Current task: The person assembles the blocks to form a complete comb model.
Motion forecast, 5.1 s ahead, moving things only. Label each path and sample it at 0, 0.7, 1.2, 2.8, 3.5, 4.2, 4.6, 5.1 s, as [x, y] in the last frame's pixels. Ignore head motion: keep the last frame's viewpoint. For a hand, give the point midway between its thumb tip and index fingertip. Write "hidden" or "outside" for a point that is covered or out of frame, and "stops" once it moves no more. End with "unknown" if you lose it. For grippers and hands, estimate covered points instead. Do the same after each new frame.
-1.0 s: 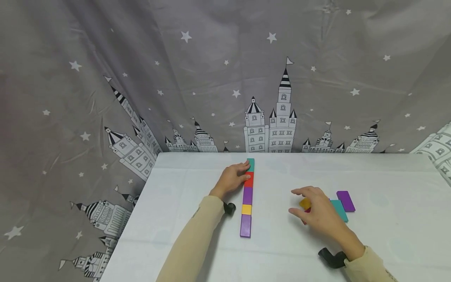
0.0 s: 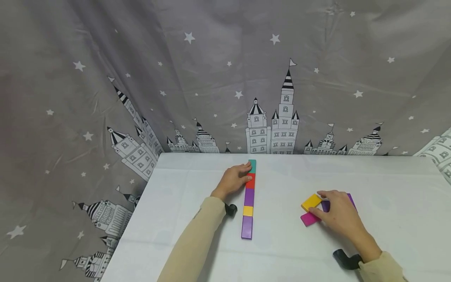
yellow rectangular block: [311, 203] [306, 201] [304, 199] [286, 207] [266, 226] [251, 246] [248, 252] [248, 255]
right hand: [304, 203] [297, 201] [296, 198] [279, 207] [258, 228] [243, 244] [240, 251] [240, 253]

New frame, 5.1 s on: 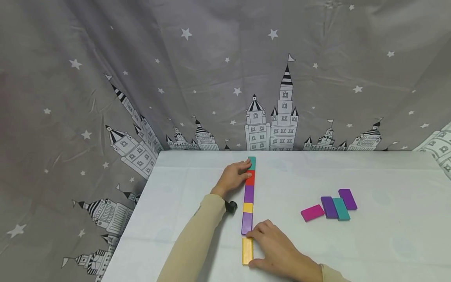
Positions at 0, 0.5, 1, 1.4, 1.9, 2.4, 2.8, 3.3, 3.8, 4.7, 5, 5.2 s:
magenta rectangular block: [313, 213] [313, 213] [313, 213] [313, 213] [313, 213] [313, 213] [313, 213] [312, 214] [312, 213] [301, 194] [295, 187] [291, 183]
right hand: [239, 250] [239, 249] [239, 248] [248, 233] [282, 211] [300, 206] [306, 208] [308, 210] [308, 211] [298, 195] [292, 188] [288, 184]

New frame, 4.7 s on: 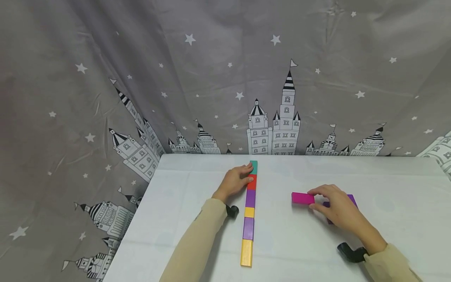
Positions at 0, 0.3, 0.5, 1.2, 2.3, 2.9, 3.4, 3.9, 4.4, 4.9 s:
magenta rectangular block: [303, 199] [297, 191] [293, 187] [281, 176] [269, 166] [267, 165] stops
right hand: [300, 200] [294, 192] [290, 188] [278, 176] [266, 166] [263, 165] [261, 165] [272, 157] [296, 163] [313, 183]

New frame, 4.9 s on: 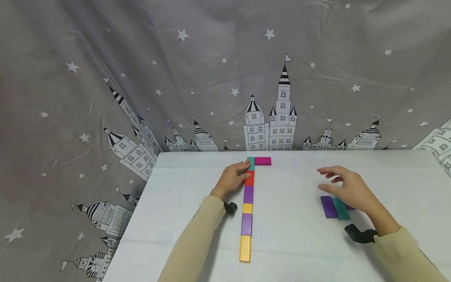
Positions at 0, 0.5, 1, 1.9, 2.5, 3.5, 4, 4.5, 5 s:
dark purple rectangular block: [329, 207] [329, 207] [327, 207] [319, 206] [319, 206] [306, 192] [291, 182] [279, 177] [271, 173]
right hand: [309, 178] [317, 197] [314, 201] [308, 198] [313, 201] [302, 191] [288, 182] [276, 177] [268, 172]

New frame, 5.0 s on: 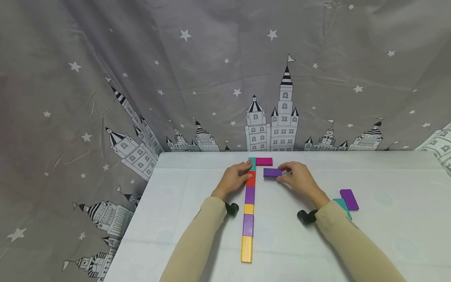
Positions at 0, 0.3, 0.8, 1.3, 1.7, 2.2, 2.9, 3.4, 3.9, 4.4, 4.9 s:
teal rectangular block: [342, 208] [342, 208] [342, 208] [342, 208] [342, 208] [342, 208] [342, 208] [342, 208] [337, 209] [327, 207] [327, 208]
right hand: [270, 173] [267, 172] [264, 171] [261, 172] [262, 171] [280, 165] [318, 182] [331, 203] [325, 205] [316, 205] [321, 207]

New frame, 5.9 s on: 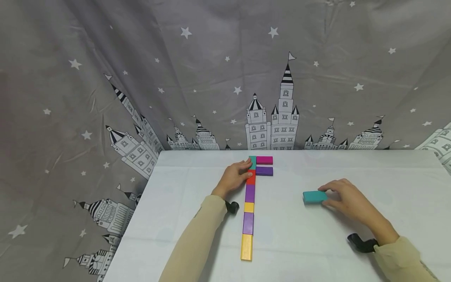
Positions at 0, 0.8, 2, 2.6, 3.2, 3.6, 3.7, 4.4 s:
teal rectangular block: [315, 197] [289, 186] [268, 182] stops
right hand: [311, 196] [285, 185] [265, 182] [261, 183] [267, 178] [286, 171] [292, 171] [332, 179]

